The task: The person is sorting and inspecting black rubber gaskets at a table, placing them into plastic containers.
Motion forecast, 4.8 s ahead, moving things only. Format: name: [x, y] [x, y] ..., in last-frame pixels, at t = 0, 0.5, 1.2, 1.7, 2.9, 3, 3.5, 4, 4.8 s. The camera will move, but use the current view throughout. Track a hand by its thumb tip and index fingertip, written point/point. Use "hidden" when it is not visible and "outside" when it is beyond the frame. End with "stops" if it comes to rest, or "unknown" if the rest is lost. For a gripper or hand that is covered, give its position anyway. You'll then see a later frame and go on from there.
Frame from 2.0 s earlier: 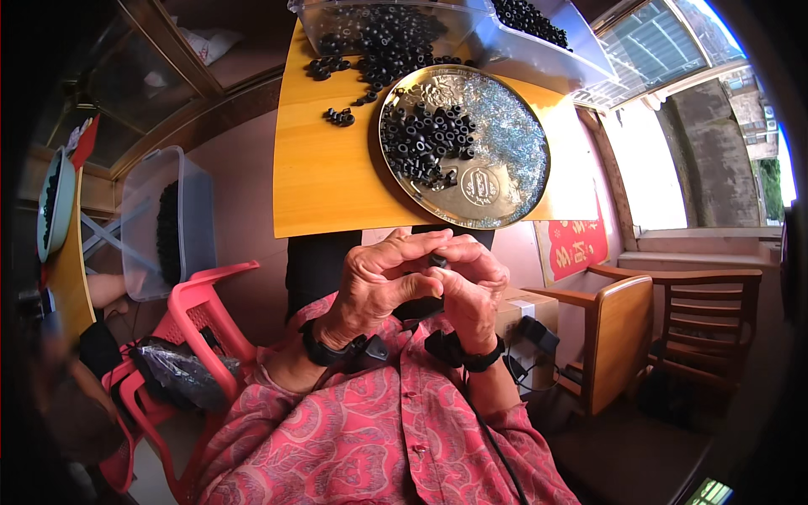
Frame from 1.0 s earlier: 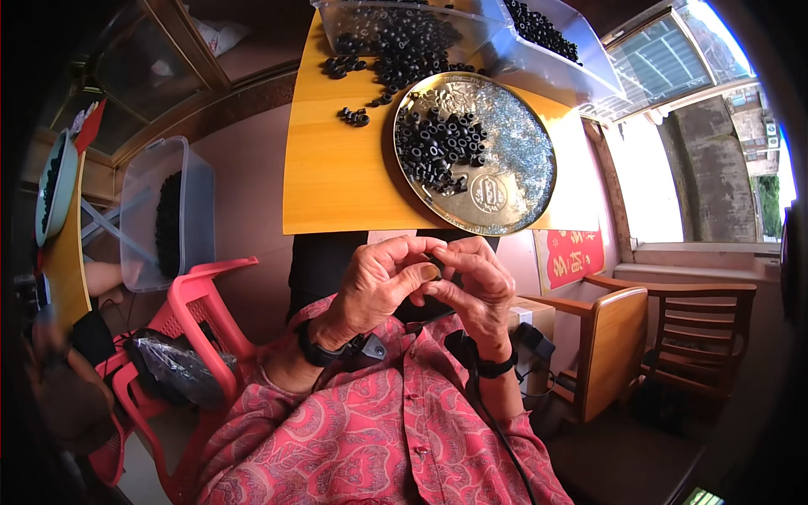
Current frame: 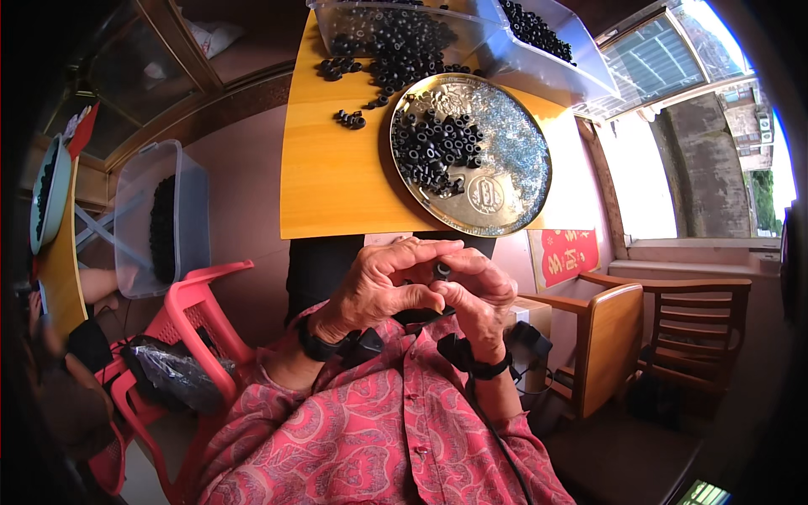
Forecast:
black rubber gasket: [442, 270] [443, 270] [443, 258] [445, 250] [437, 239] [437, 238] [435, 233] [411, 231] [424, 226]
small metal insert: hidden hidden hidden hidden [456, 251] [456, 251] [452, 242] [453, 211] hidden
left hand: [440, 302]/[452, 250] [441, 307]/[452, 247] [433, 251]/[447, 237] [435, 247]/[448, 233] [422, 227]/[437, 226] [423, 227]/[438, 226] [421, 223]/[437, 222] [398, 224]/[411, 216] [414, 228]/[425, 218]
right hand: [431, 289]/[444, 263] [435, 288]/[447, 261] [432, 280]/[446, 252] [449, 265]/[454, 246] [463, 260]/[464, 244] [465, 260]/[465, 243] [459, 249]/[459, 235] [460, 218]/[462, 208] [431, 239]/[428, 220]

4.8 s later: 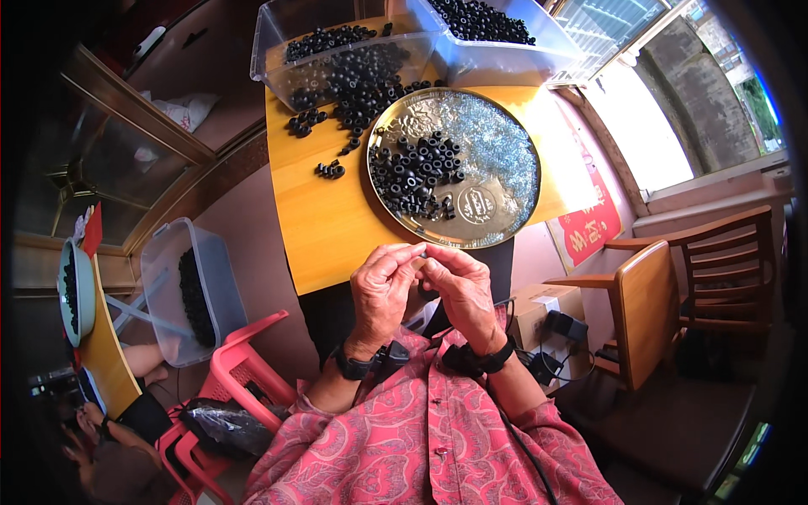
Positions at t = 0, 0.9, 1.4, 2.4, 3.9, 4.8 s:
left hand: [412, 259]/[420, 247] [413, 255]/[415, 242] [401, 252]/[408, 238] [394, 252]/[406, 244] [401, 259]/[412, 250] [399, 259]/[412, 247]
right hand: [431, 264]/[426, 246] [427, 262]/[422, 241] [427, 263]/[423, 241] [433, 267]/[431, 257] [423, 275]/[426, 265] [426, 277]/[427, 264]

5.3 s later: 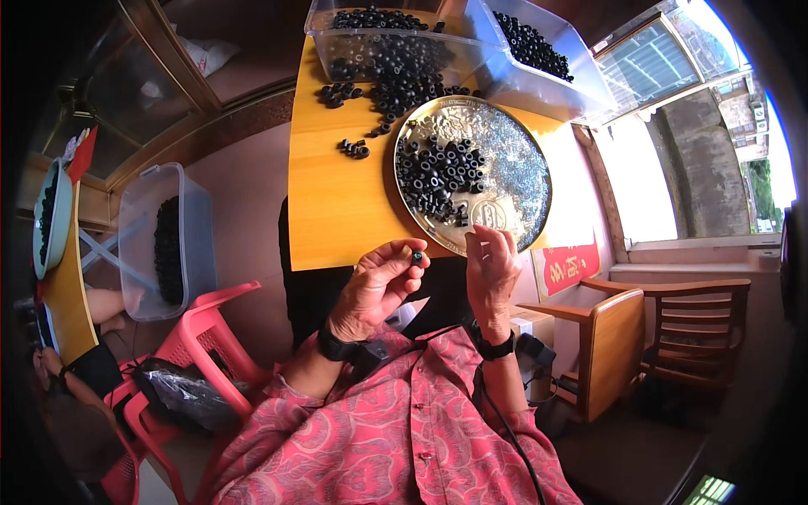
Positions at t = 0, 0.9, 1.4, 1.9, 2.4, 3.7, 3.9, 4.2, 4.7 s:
black rubber gasket: [417, 258] [419, 258] [417, 258] [421, 259] [427, 263] [431, 265] [430, 266] [429, 267] [425, 277]
small metal insert: hidden [456, 240] [446, 260] [444, 264] [442, 264] hidden hidden hidden hidden
left hand: [404, 252]/[419, 244] [404, 255]/[419, 247] [403, 255]/[421, 242] [407, 256]/[422, 244] [411, 258]/[426, 248] [417, 258]/[431, 250] [415, 260]/[429, 253] [416, 263]/[430, 256] [419, 269]/[424, 267]
right hand: [473, 238]/[478, 229] [462, 246]/[467, 239] [450, 266]/[449, 251] [448, 273]/[447, 257] [446, 275]/[449, 260] [442, 276]/[444, 264] [440, 277]/[443, 266] [435, 281]/[440, 269] [430, 289]/[437, 280]

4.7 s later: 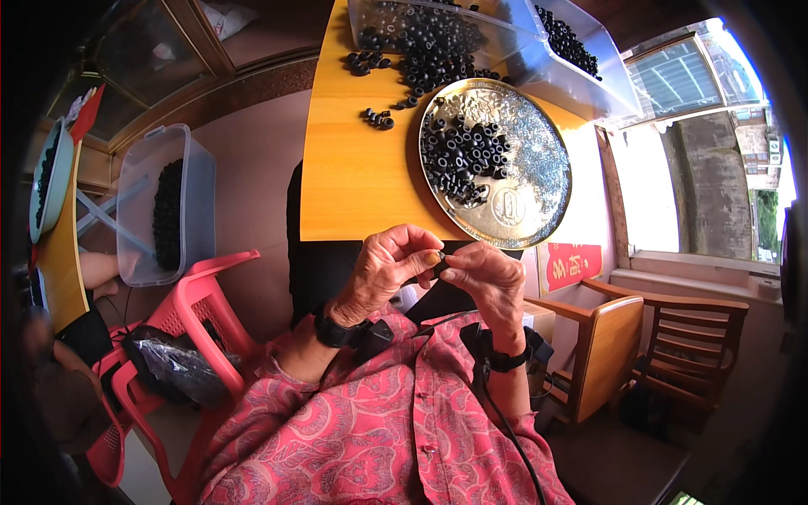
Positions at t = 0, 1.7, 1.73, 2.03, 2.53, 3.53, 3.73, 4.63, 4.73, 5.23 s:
left hand: [436, 251]/[440, 249] [427, 250]/[428, 248] [427, 249]/[428, 247] [431, 246]/[436, 244] [438, 257]/[442, 250] [434, 253]/[440, 245] [434, 253]/[440, 247] [432, 252]/[440, 250] [432, 253]/[439, 252] [424, 255]/[422, 236]
right hand: [445, 273]/[453, 264] [445, 273]/[452, 264] [444, 273]/[452, 264] [442, 275]/[452, 261] [448, 278]/[452, 268] [448, 275]/[455, 268] [447, 278]/[456, 270] [441, 276]/[456, 259] [441, 278]/[455, 252] [429, 284]/[432, 255]

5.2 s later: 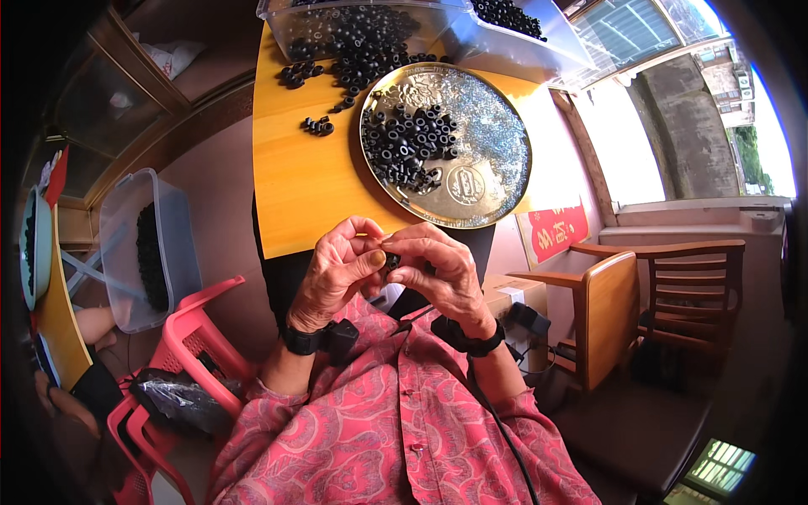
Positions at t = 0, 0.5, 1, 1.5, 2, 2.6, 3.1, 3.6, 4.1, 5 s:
black rubber gasket: [390, 261] [403, 257] [409, 263] [418, 254] [407, 252] [422, 257] [425, 268] [425, 262] [398, 254] hidden
left hand: [381, 250]/[378, 232] [396, 247]/[399, 230] [408, 286]/[416, 242] [403, 268]/[414, 239] [400, 253]/[407, 234] [413, 295]/[415, 237] [435, 304]/[440, 245] [422, 280]/[429, 238] [388, 251]/[398, 240] [353, 223]/[355, 215]
right hand: [391, 278]/[388, 248] [398, 273]/[405, 244] [400, 278]/[413, 257] [410, 273]/[423, 245] [402, 273]/[411, 242] [410, 278]/[422, 248] [418, 282]/[428, 261] [419, 278]/[430, 252] [389, 270]/[404, 243] [367, 228]/[370, 225]

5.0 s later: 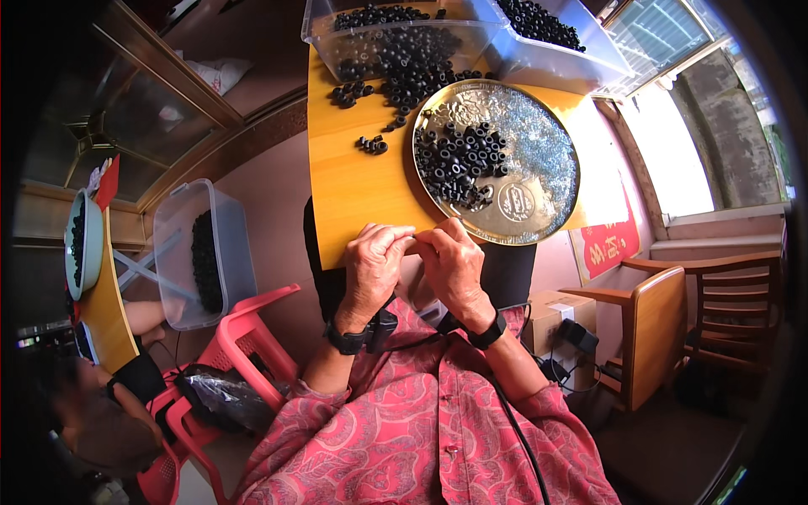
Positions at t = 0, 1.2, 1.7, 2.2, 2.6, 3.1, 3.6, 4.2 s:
black rubber gasket: hidden [425, 244] [437, 250] [450, 247] [457, 246] [464, 245] hidden hidden
left hand: [407, 239]/[409, 230] [419, 235]/[420, 231] [428, 242]/[433, 237] [440, 240]/[445, 235] [450, 238]/[455, 236] [459, 237]/[462, 234] [477, 220]/[477, 214] [479, 207]/[480, 204]
right hand: [420, 243]/[423, 241] [428, 248]/[437, 244] [443, 262]/[451, 253] [456, 261]/[466, 250] [464, 258]/[478, 240] [470, 256]/[483, 239] [488, 232]/[499, 205] [490, 216]/[491, 193]

